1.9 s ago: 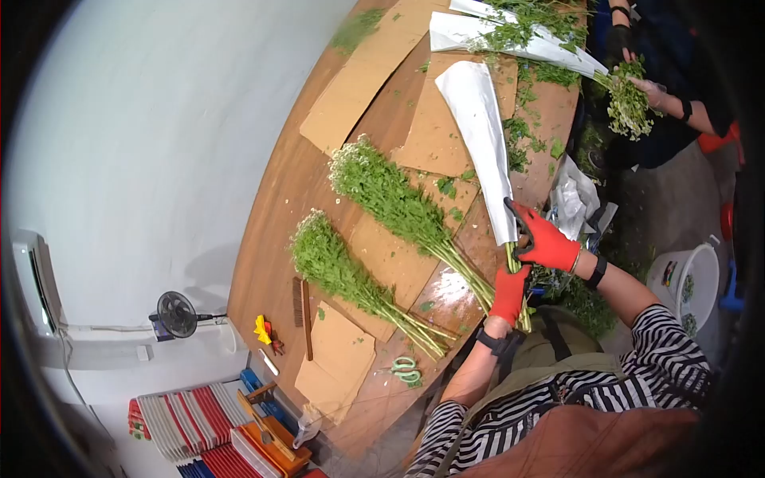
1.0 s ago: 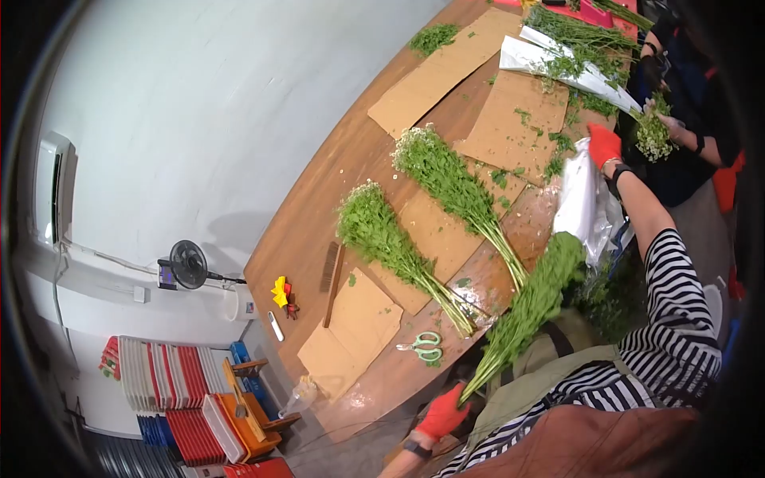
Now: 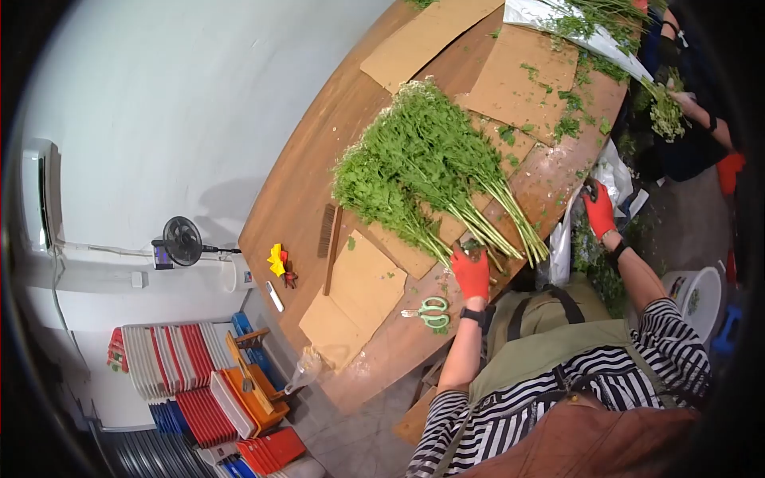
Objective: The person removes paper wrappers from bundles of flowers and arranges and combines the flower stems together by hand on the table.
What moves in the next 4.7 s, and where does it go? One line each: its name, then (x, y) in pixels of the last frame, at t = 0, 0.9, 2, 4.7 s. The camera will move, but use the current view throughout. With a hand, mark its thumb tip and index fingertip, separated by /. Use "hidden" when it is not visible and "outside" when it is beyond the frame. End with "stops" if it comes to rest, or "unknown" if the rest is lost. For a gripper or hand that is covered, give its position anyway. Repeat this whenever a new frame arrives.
white paper wrapper: (562, 243) (585, 208) (562, 236) hidden
large leafy flower bundle: (423, 171) (413, 197) stops
left hand: (482, 249)/(456, 244) (488, 234)/(456, 228) (471, 230)/(435, 235) (372, 82)/(368, 81)
right hand: (586, 194)/(593, 176) (603, 201)/(604, 193) (576, 240)/(579, 231) (574, 187)/(577, 174)

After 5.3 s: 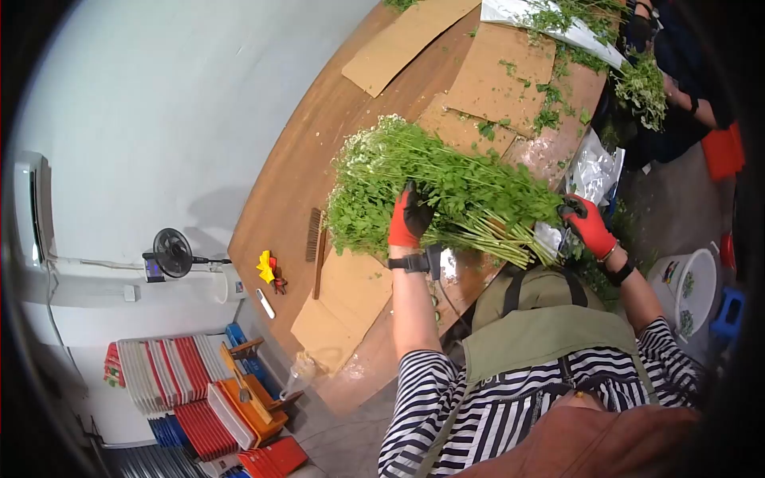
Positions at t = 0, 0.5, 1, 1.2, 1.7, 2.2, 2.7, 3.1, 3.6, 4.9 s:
small bunch of daisy stems: (466, 182) (476, 201) (472, 204) (479, 205) (477, 194) (476, 184) (470, 177) (474, 131) (474, 153) (490, 149)
left hand: (436, 200)/(422, 185) (456, 175)/(457, 154) (451, 187)/(447, 160) (474, 181)/(474, 161) (450, 154)/(453, 149) (440, 150)/(425, 145) (438, 138)/(438, 139) (481, 189)/(458, 173) (506, 188)/(492, 170) (513, 180)/(493, 163)
right hand: (566, 215)/(564, 199) (569, 238)/(564, 205) (565, 260)/(559, 238) (534, 238)/(531, 196) (561, 233)/(574, 186) (550, 235)/(553, 218) (542, 239)/(540, 204) (547, 206)/(546, 189) (545, 217)/(544, 199) (568, 235)/(570, 210)

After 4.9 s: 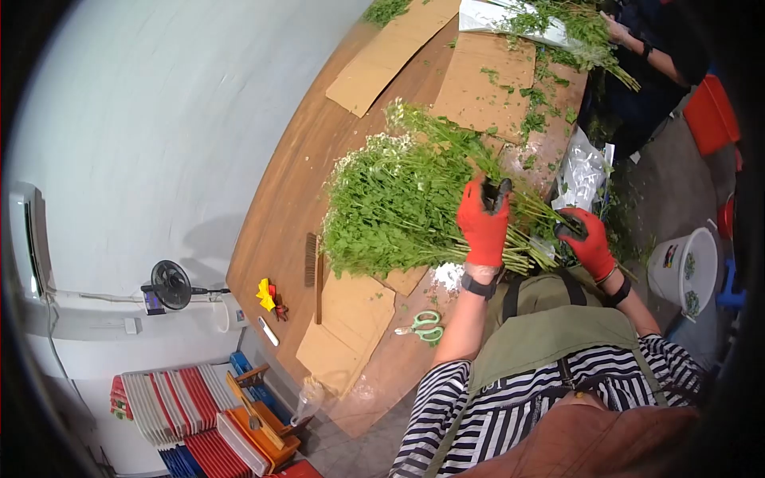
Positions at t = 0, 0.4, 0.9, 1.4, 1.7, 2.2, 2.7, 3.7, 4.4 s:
small bunch of daisy stems: (480, 161) (491, 152) (494, 174) (487, 177) (482, 186) (487, 185) (497, 159) (412, 192) (415, 181)
left hand: (506, 190)/(485, 175) (477, 192)/(459, 178) (453, 186)/(439, 179) (502, 194)/(468, 181) (482, 197)/(472, 190) (476, 182)/(455, 171) (481, 210)/(472, 194) (432, 175)/(440, 180) (436, 165)/(446, 163)
right hand: (565, 238)/(565, 213) (576, 228)/(582, 203) (580, 228)/(588, 198) (580, 230)/(585, 209) (579, 233)/(585, 208) (585, 227)/(588, 205) (572, 209)/(578, 185) (620, 199)/(614, 205) (570, 257)/(571, 237)

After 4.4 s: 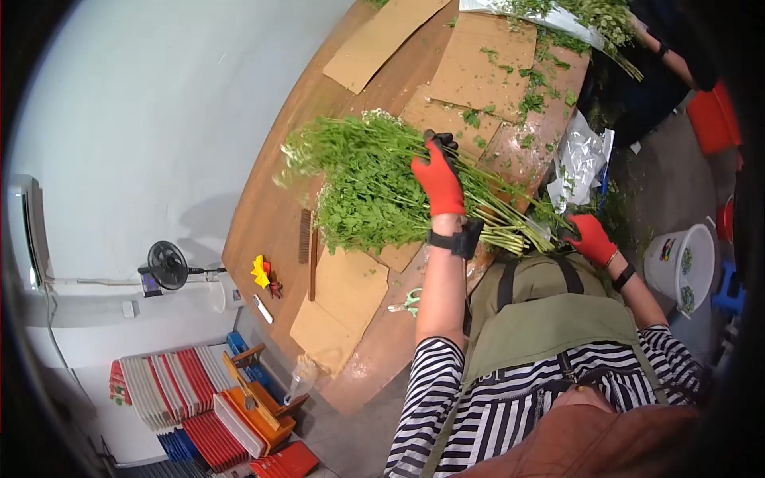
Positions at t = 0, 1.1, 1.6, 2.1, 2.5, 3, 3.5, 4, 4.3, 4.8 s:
small bunch of daisy stems: (409, 153) (470, 147) (484, 136) (481, 139) (492, 149) (487, 156) (487, 140) (478, 151) (465, 162) (473, 158)
left hand: (428, 136)/(440, 136) (478, 173)/(455, 154) (454, 150)/(430, 135) (485, 156)/(463, 147) (441, 159)/(428, 152) (487, 177)/(465, 164) (447, 179)/(416, 171) (499, 173)/(479, 158) (471, 172)/(460, 168) (482, 164)/(459, 154)
right hand: (566, 238)/(567, 218) (567, 230)/(565, 202) (579, 227)/(572, 212) (577, 235)/(571, 211) (582, 234)/(578, 212) (580, 237)/(577, 210) (580, 227)/(582, 199) (573, 229)/(573, 204) (571, 228)/(569, 205) (582, 226)/(579, 203)

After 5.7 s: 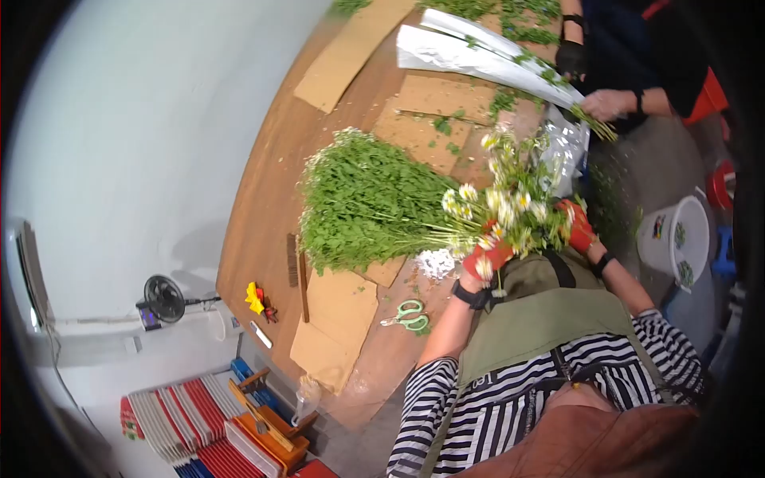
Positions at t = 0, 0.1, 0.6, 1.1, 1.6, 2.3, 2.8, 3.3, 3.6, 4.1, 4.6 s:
small bunch of daisy stems: (508, 201) (522, 231) (546, 245) (527, 231) (433, 118) (450, 122) stops
small bunch of daisy stems: hidden hidden hidden hidden hidden (410, 151) (414, 177) (455, 169) (446, 204) (425, 209) (397, 213)
left hand: (509, 238)/(503, 213) (488, 250)/(505, 231) (533, 260)/(524, 227) (506, 245)/(504, 224) (419, 220)/(412, 209) (429, 232)/(433, 223) (341, 171)/(357, 157) (414, 177)/(417, 157) (411, 164)/(426, 147) (386, 177)/(402, 169) (337, 180)/(351, 174)
right hand: (556, 228)/(556, 206) (558, 225)/(555, 205) (559, 229)/(555, 211) (556, 226)/(556, 209) (546, 171)/(548, 150) (484, 190)/(483, 172) (557, 215)/(553, 199) (572, 253)/(566, 236) (524, 247)/(518, 201) (535, 248)/(530, 215) (522, 251)/(521, 232)

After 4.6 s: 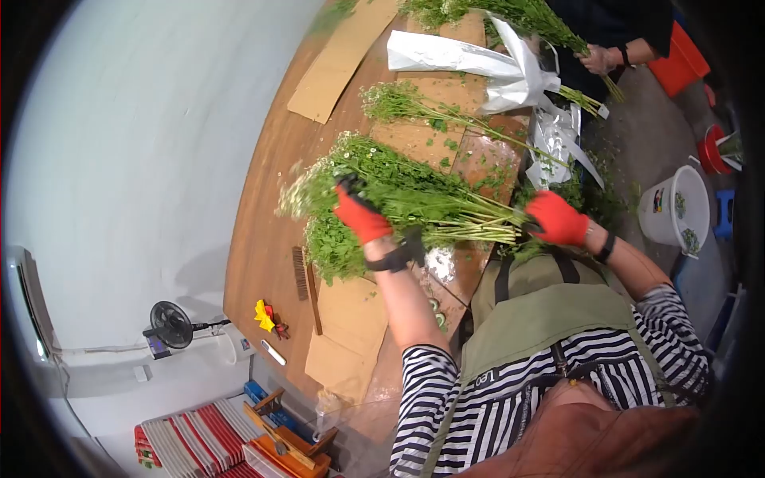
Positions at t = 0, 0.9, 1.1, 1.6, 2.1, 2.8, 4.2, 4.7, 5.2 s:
small bunch of daisy stems: (406, 206) (448, 172) (450, 171) (440, 180) (453, 181) (451, 189) (441, 198) (444, 200) (404, 223)
left hand: (343, 178)/(357, 171) (423, 171)/(417, 155) (434, 162)/(427, 134) (403, 147)/(418, 134) (445, 171)/(441, 149) (418, 163)/(435, 159) (380, 179)/(400, 178) (381, 180)/(399, 188) (328, 221)/(341, 220)
right hand: (532, 232)/(529, 213) (525, 199)/(517, 193) (510, 198)/(498, 147) (521, 204)/(507, 182) (516, 180)/(505, 158) (532, 197)/(520, 168) (557, 219)/(552, 195) (566, 199)/(557, 198) (603, 176)/(607, 170)

